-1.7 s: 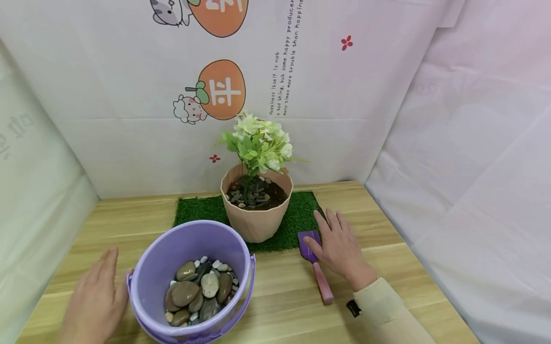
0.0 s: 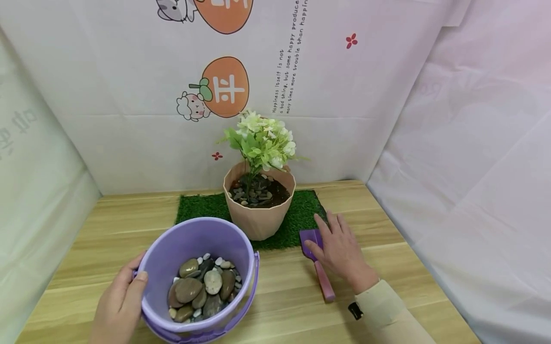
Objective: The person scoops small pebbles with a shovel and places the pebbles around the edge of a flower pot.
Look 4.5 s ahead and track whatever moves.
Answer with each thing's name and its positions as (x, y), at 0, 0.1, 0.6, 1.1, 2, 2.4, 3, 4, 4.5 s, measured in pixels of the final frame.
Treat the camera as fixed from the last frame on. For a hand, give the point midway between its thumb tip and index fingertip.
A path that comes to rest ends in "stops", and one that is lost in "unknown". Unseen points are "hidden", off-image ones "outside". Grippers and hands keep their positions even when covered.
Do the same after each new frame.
purple plastic bucket: (198, 279) (200, 278) (207, 278) (215, 276) (229, 275) (234, 274) (240, 272) (247, 271) hidden
left hand: (150, 261) (152, 262) (160, 260) (169, 258) (185, 256) (190, 256) (198, 255) (204, 254) unknown

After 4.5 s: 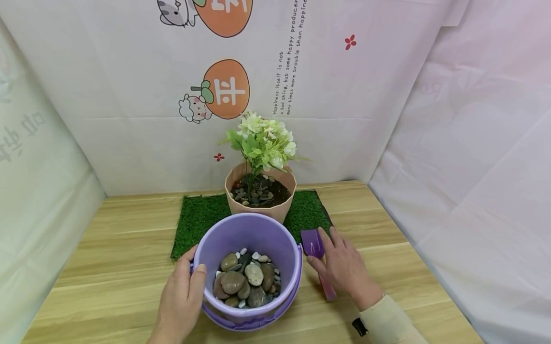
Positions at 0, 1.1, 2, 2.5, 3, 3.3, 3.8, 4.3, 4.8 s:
right hand: (320, 242) (322, 248) (325, 260) (325, 274) (326, 277) (327, 277) (329, 276) (330, 272) (332, 265)

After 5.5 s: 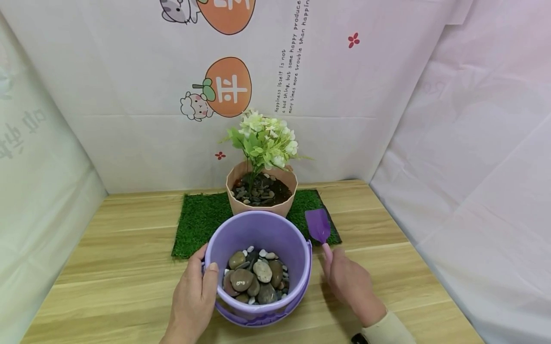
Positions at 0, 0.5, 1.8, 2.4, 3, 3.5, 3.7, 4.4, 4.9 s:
purple shovel with pink handle: (325, 244) (323, 242) (328, 221) (313, 220) (297, 230) (290, 237) (286, 240) (281, 249) (278, 252)
right hand: (335, 259) (338, 257) (340, 230) (328, 229) (312, 237) (307, 244) (303, 246) (298, 250) (291, 249)

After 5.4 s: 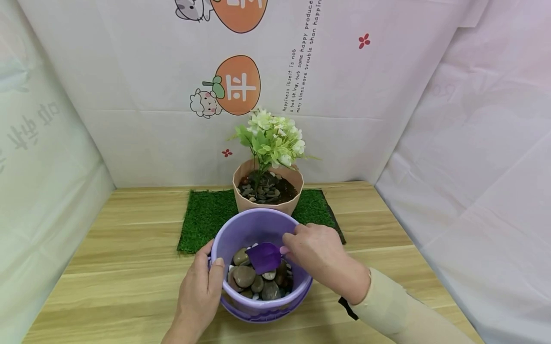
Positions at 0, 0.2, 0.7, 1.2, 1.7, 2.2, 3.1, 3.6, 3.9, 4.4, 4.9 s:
purple shovel with pink handle: (281, 250) (280, 251) (281, 254) (278, 255) (275, 261) (271, 264) (264, 265) (263, 265) (264, 264) (266, 260) (266, 256)
large brown pebble: (244, 276) (244, 276) (240, 274) (236, 273) (236, 273) (235, 273) (234, 273) (234, 273) (234, 271) (233, 265) (233, 256)
right hand: (295, 249) (294, 250) (297, 252) (294, 255) (291, 261) (287, 265) (281, 267) (280, 267) (278, 266) (278, 262) (280, 258)

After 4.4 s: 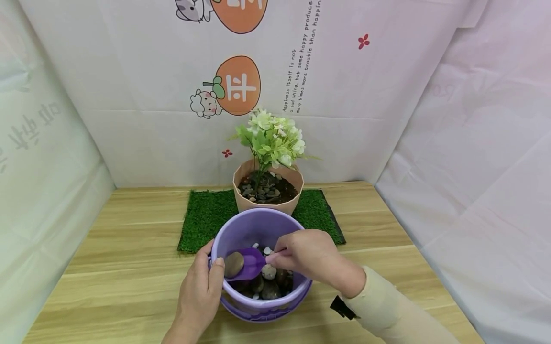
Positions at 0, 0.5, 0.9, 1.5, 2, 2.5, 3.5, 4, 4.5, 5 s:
purple shovel with pink handle: (266, 260) (266, 255) (268, 251) (276, 244) (282, 232) (288, 218) (294, 199) (295, 193) (297, 190) (297, 186)
large brown pebble: (233, 265) (234, 256) (233, 250) (242, 237) (250, 220) (260, 203) (272, 184) (277, 180) (281, 177) (282, 175)
right hand: (278, 261) (280, 257) (281, 252) (297, 247) (300, 236) (305, 222) (304, 203) (305, 198) (306, 194) (309, 193)

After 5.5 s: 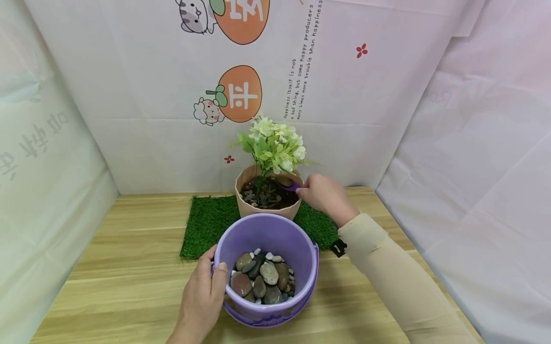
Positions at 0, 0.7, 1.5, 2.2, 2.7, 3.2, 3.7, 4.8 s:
purple shovel with pink handle: (297, 189) (295, 186) (295, 192) (297, 192) (302, 191) (304, 200) (302, 218) (294, 243)
right hand: (309, 195) (308, 192) (309, 195) (311, 196) (319, 195) (324, 207) (317, 222) (307, 244)

